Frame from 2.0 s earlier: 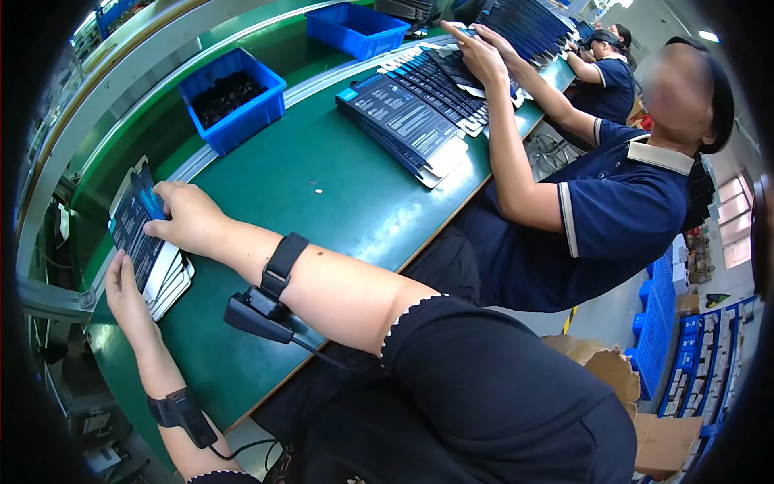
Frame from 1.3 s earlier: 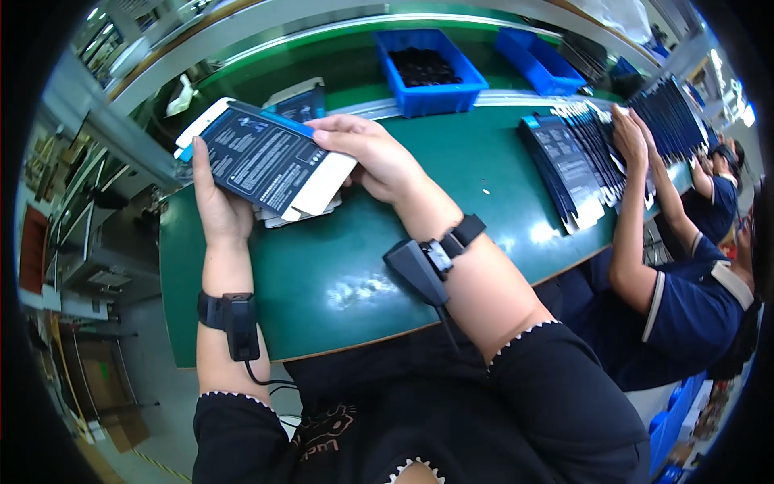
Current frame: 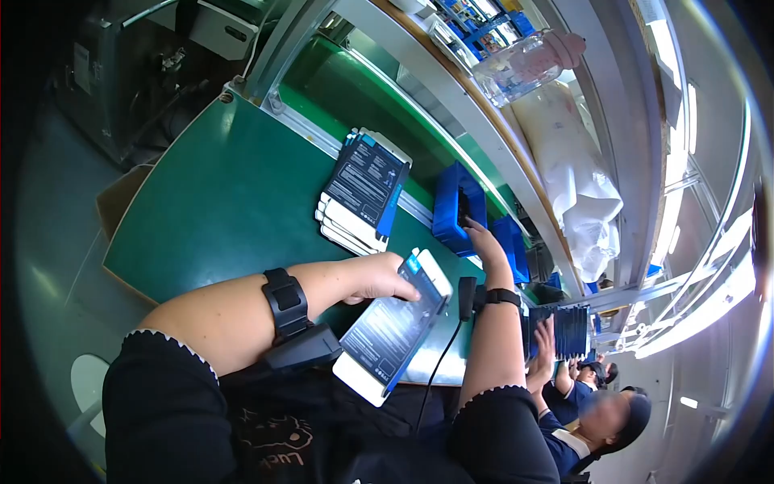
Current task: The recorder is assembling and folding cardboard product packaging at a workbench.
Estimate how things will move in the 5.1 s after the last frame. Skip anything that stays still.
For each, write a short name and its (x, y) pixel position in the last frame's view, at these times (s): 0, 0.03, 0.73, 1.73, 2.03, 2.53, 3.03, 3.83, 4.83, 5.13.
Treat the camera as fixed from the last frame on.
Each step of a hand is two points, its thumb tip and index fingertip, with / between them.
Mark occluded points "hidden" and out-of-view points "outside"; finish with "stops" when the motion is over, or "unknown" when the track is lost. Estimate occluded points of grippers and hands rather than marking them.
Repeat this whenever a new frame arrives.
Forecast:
black and blue printed cardboard box: (393, 327) (391, 327) (400, 314) (390, 322) (392, 326) (391, 329) (389, 331) (395, 339) (389, 343) (384, 337)
small black plastic hang tab: hidden hidden hidden (428, 259) (415, 268) (415, 273) hidden hidden hidden hidden
left hand: (420, 292)/(423, 286) (415, 294)/(419, 287) (404, 265)/(400, 263) (396, 276)/(398, 267) (400, 279)/(404, 271) (401, 281)/(406, 276) (402, 283)/(404, 277) (414, 292)/(413, 289) (396, 284)/(403, 268) (406, 270)/(408, 260)
right hand: (472, 226)/(477, 215) (462, 230)/(466, 217) (494, 220)/(498, 221) (433, 263)/(432, 253) (420, 273)/(421, 267) (424, 272)/(420, 272) (415, 273)/(414, 278) (415, 280)/(418, 280) (408, 285)/(411, 270) (401, 283)/(400, 269)

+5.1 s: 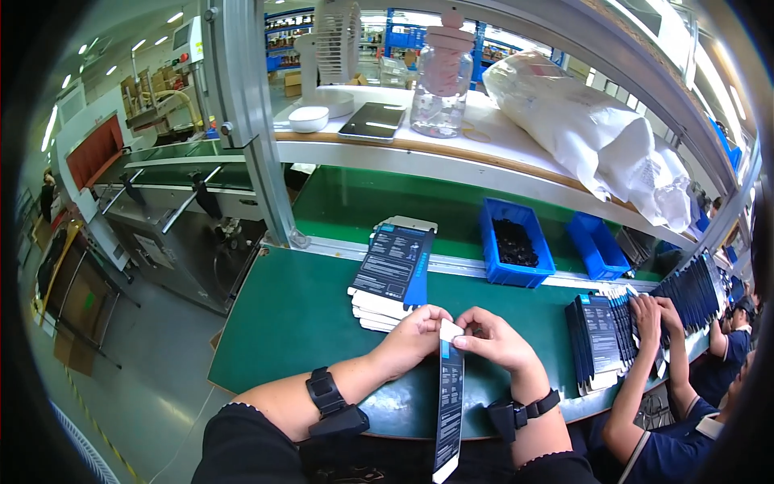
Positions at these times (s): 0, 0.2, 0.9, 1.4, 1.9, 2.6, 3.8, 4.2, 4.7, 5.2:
black and blue printed cardboard box: (450, 399) (445, 403) (469, 338) (464, 326) (456, 347) (469, 356) (423, 380) (452, 328) (460, 316) (460, 316)
small black plastic hang tab: hidden hidden (511, 287) (482, 262) (450, 284) (461, 294) hidden hidden hidden hidden
left hand: (451, 332)/(453, 321) (450, 338)/(454, 325) (442, 334)/(495, 353) (458, 354)/(469, 345) (429, 308)/(420, 276) (438, 311)/(443, 303) (432, 321)/(441, 310) (433, 329)/(434, 280) (427, 362)/(449, 299) (428, 364)/(453, 298)
right hand: (452, 345)/(457, 331) (461, 342)/(468, 330) (515, 285)/(511, 286) (496, 292)/(484, 292) (476, 305)/(473, 284) (488, 311)/(490, 290) (469, 317)/(450, 312) (498, 297)/(489, 281) (511, 290)/(498, 277) (505, 291)/(493, 273)

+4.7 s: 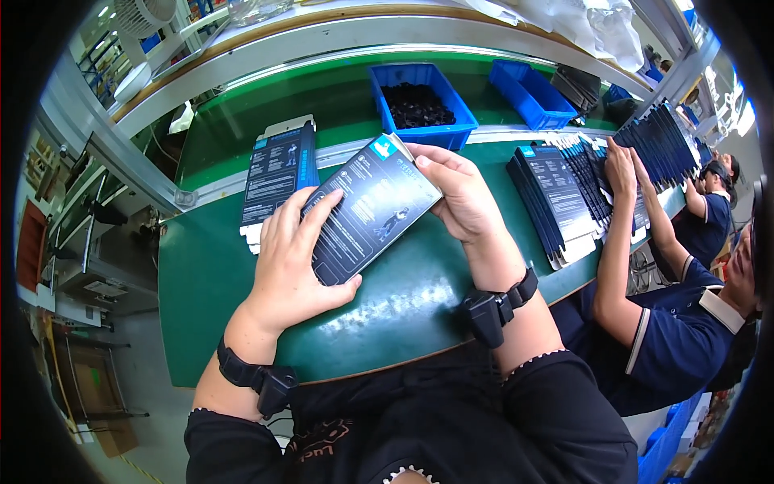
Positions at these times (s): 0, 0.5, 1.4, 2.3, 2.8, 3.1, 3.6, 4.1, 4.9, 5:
black and blue printed cardboard box: (363, 211) (363, 211) (357, 214) (367, 151) (672, 292) hidden hidden hidden hidden hidden
left hand: (345, 279)/(336, 196) (350, 279)/(342, 193) (352, 278)/(339, 194) (326, 217)/(330, 198) (260, 172)/(232, 171) (243, 164)/(225, 174) (256, 255)/(229, 229) (256, 278)/(222, 251) (259, 293)/(226, 264) (258, 294)/(225, 265)
right hand: (419, 159)/(401, 148) (410, 163)/(391, 145) (387, 199)/(378, 152) (371, 241)/(364, 250) (569, 340)/(555, 326) unknown

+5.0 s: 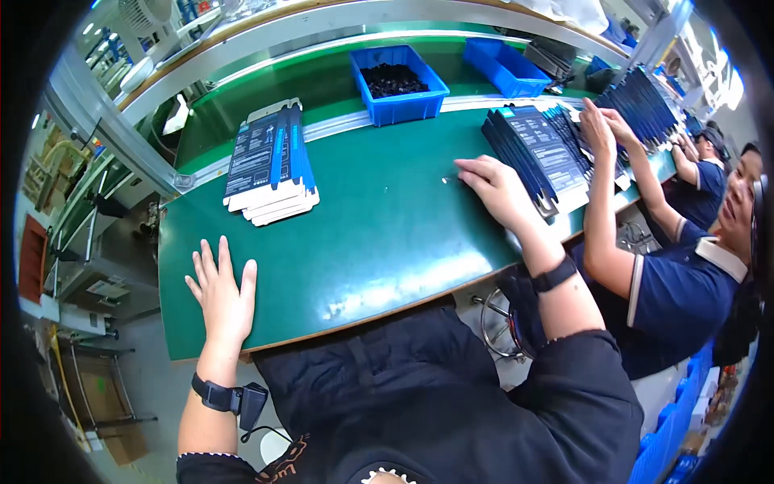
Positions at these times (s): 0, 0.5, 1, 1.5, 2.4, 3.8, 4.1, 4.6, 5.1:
left hand: (249, 266)/(218, 242) (253, 262)/(222, 238) (243, 261)/(214, 239) (233, 264)/(207, 242) (207, 235)/(193, 244) (239, 127)/(233, 133) (246, 160)/(222, 154) (257, 173)/(239, 153) (256, 178)/(239, 162)
right hand: (464, 177)/(459, 168) (512, 188)/(501, 190) (465, 231)/(483, 233) (462, 234)/(479, 236) (464, 221)/(473, 228) (262, 296)/(283, 305) (300, 154)/(308, 146) (304, 173)/(299, 149) (385, 99)/(394, 82)

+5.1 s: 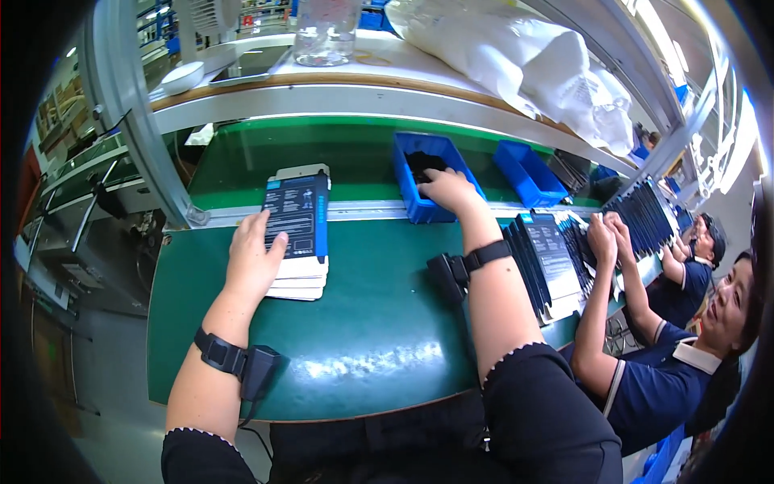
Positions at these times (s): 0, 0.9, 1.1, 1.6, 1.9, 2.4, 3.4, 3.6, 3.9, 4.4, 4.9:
black and blue printed cardboard box: (296, 221) (287, 211) (282, 210) (332, 218) (377, 267) (371, 317) (378, 332) (383, 328) (393, 321) (532, 289) (499, 293)
small black plastic hang tab: hidden hidden hidden (393, 209) hidden hidden hidden (465, 284) (475, 269) hidden hidden
left hand: (278, 237)/(261, 214) (283, 237)/(261, 209) (276, 234)/(252, 207) (310, 220)/(327, 217) (340, 259)/(360, 249) (358, 268)/(371, 265) (362, 283)/(374, 271) unknown
right hand: (416, 188)/(426, 172) (407, 165)/(416, 171) (336, 230)/(344, 226) (401, 210)/(390, 202) (392, 207)/(384, 197) (398, 197)/(400, 196) (475, 243)/(473, 246) (483, 262)/(484, 264) (480, 272)/(478, 268) (546, 290)/(546, 288) (503, 286)/(505, 287)

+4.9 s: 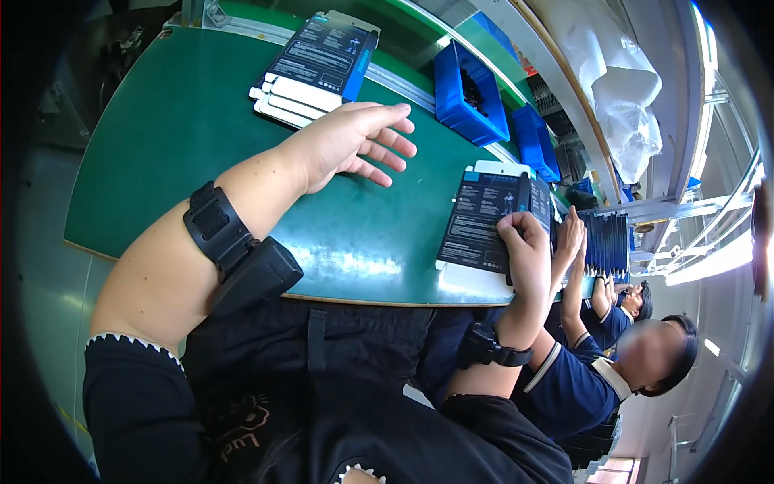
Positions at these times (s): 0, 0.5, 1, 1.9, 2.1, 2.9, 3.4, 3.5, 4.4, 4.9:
black and blue printed cardboard box: (487, 230) (463, 192) (370, 168) (393, 244) (394, 243) (414, 248) (396, 257) (390, 259) (382, 235) (413, 163)
small black plastic hang tab: hidden hidden hidden (404, 164) (409, 166) hidden hidden hidden (402, 150) (486, 124)
left hand: (409, 106)/(411, 135) (391, 95)/(399, 118) (370, 66)/(371, 66) (396, 152)/(395, 158) (402, 149)/(400, 154) (412, 120)/(414, 153) (392, 175)/(400, 168) (384, 181)/(391, 176) (384, 131)/(397, 146) (432, 119)/(438, 174)
right hand: (502, 224)/(501, 226) (495, 194)/(492, 189) (458, 144)/(454, 138) (415, 159)/(415, 162) (418, 161)/(419, 166) (426, 161)/(425, 160) (416, 166)/(415, 164) (410, 170)/(409, 167) (432, 153)/(420, 136) (488, 127)/(477, 113)

